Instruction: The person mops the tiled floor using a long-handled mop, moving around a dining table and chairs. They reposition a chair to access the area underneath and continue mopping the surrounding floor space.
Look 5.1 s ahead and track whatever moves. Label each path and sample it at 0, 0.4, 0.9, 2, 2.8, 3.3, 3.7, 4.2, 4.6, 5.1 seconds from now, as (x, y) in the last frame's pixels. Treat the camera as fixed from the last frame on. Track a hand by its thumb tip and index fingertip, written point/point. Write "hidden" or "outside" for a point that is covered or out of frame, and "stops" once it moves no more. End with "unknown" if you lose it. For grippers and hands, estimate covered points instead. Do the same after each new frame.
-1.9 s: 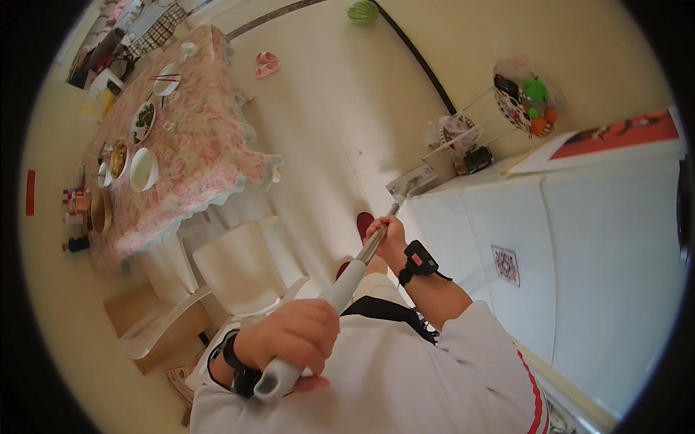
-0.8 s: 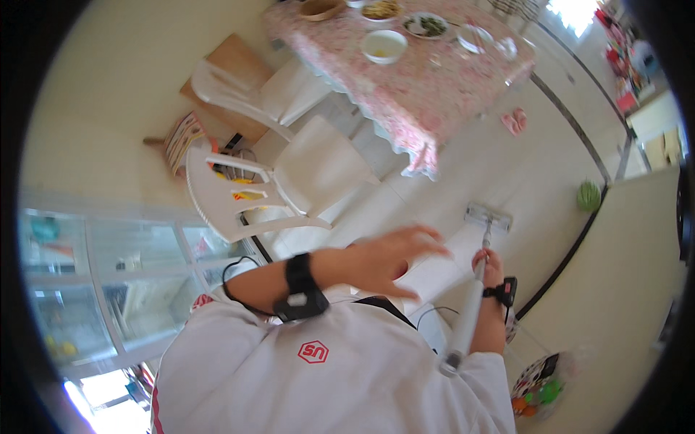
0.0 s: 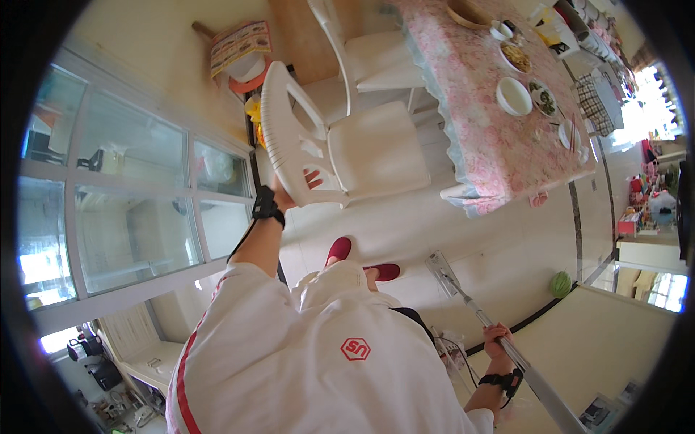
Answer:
long-handled flat mop: (492, 328) (478, 324) (471, 288) (447, 161) (429, 164) (413, 167) (421, 181) (434, 233) (428, 186) (414, 164)
white dining chair: (339, 152) (325, 160) (274, 211) (276, 222) stops
left hand: (288, 160)/(302, 166) (273, 169)/(287, 175) (213, 253)/(224, 253) (373, 194)/(369, 180) (425, 150)/(421, 153) (409, 155)/(405, 153) (427, 197)/(420, 198) (449, 249)/(438, 248) (437, 197)/(428, 196) (406, 178)/(406, 175)
right hand: (501, 323)/(496, 326) (487, 316)/(480, 319) (470, 275)/(464, 278) (448, 161)/(449, 167) (443, 192)/(437, 182) (432, 190)/(423, 193) (456, 245)/(441, 251) (477, 319)/(469, 328) (469, 250)/(453, 258) (442, 201)/(429, 204)

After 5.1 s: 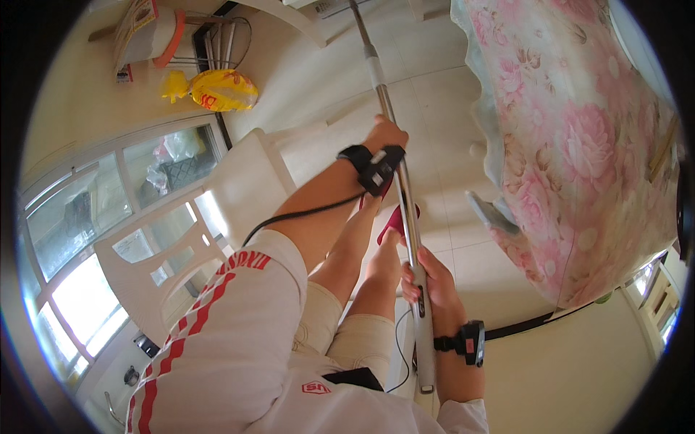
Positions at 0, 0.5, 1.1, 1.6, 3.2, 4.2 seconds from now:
long-handled flat mop: (393, 136) (434, 288) (464, 298) (304, 392) (402, 67) (319, 163)
left hand: (390, 151)/(390, 144) (444, 328)/(427, 310) (480, 342)/(464, 309) unknown
right hand: (425, 250)/(402, 244) (436, 425)/(421, 416) outside/(453, 431) (328, 427)/(325, 406) (455, 14)/(458, 15) (358, 143)/(374, 130)

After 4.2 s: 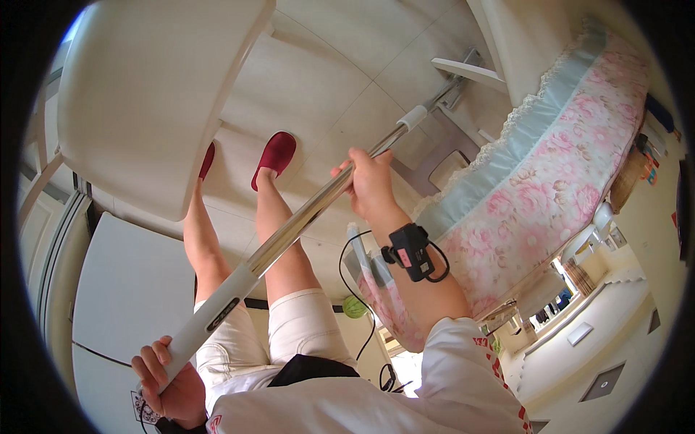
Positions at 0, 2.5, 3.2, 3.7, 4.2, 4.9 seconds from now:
long-handled flat mop: (347, 177) outside (369, 167) (437, 101) (399, 93) (171, 266)
right hand: (352, 151)/(367, 148) (220, 230)/(237, 256) (418, 42)/(423, 53) (451, 58)/(454, 63) (415, 30)/(420, 39) (175, 210)/(179, 221)

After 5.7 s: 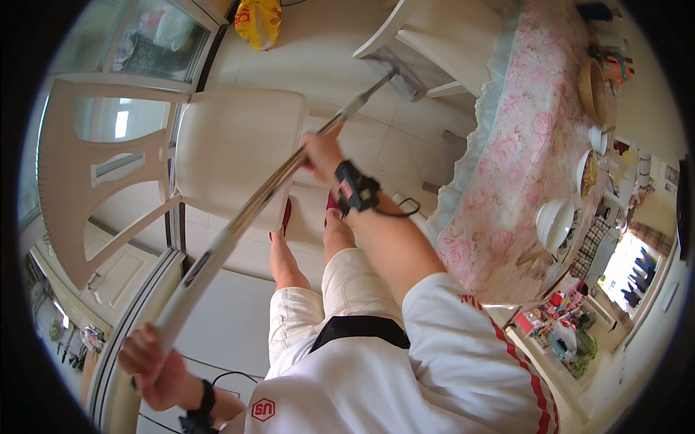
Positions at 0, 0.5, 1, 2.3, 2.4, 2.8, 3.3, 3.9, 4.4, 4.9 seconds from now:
long-handled flat mop: (290, 167) (258, 266) (259, 185) (239, 160) (246, 167) (268, 211) (339, 288) (413, 234) (346, 267) (265, 314)
right hand: (301, 141)/(317, 131) (275, 217)/(287, 214) (273, 128)/(279, 130) (231, 138)/(248, 131) (237, 144)/(274, 122) (255, 177)/(291, 143) (308, 233)/(309, 244) (370, 165)/(373, 165) (354, 202)/(361, 199) (291, 239)/(291, 244)

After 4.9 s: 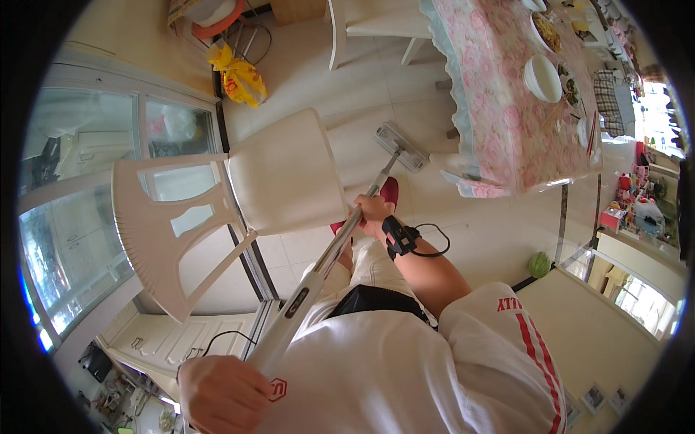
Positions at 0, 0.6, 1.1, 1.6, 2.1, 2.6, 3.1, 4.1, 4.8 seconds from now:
long-handled flat mop: (352, 221) (377, 208) (403, 169) (376, 197) (410, 172) (406, 187) (397, 194) (390, 140) (362, 226)
left hand: outside/(235, 428) outside (308, 349)/(302, 341) (224, 427)/(234, 388) (329, 354)/(321, 355) (344, 388)/(344, 383) (325, 396)/(322, 395) (296, 393)/(320, 370) (94, 339)/(126, 361)
right hand: (356, 200)/(358, 204) (366, 186)/(370, 188) (389, 152)/(392, 153) (359, 183)/(369, 180) (393, 161)/(400, 157) (391, 170)/(397, 167) (388, 173)/(392, 176) (362, 124)/(371, 117) (348, 209)/(370, 207)

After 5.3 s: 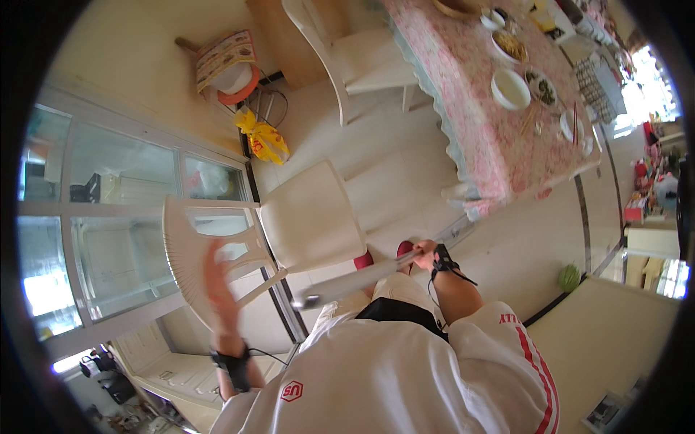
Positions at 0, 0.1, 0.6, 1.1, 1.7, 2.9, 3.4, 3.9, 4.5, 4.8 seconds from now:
long-handled flat mop: (404, 259) (426, 252) (467, 256) (450, 255) (474, 259) (503, 242) (492, 242) (498, 246) (423, 246) (344, 223)
white dining chair: (271, 233) (271, 233) (270, 232) (275, 226) (298, 212) (419, 96) (384, 124) (385, 117) (358, 131) (358, 131)
left hand: (200, 280)/(205, 260) (164, 277)/(151, 269) (200, 291)/(196, 287) (204, 290)/(203, 282) (233, 229)/(248, 228) (369, 81)/(383, 85) (343, 122)/(359, 125) (374, 148)/(383, 154) (384, 249)/(394, 260) (332, 211)/(338, 215)
right hand: (416, 247)/(420, 248) (432, 243)/(437, 243) (456, 246)/(459, 249) (443, 242)/(448, 243) (467, 246)/(466, 252) (499, 240)/(501, 235) (492, 244)/(489, 237) (504, 242)/(498, 245) (434, 244)/(427, 248) (340, 228)/(332, 221)

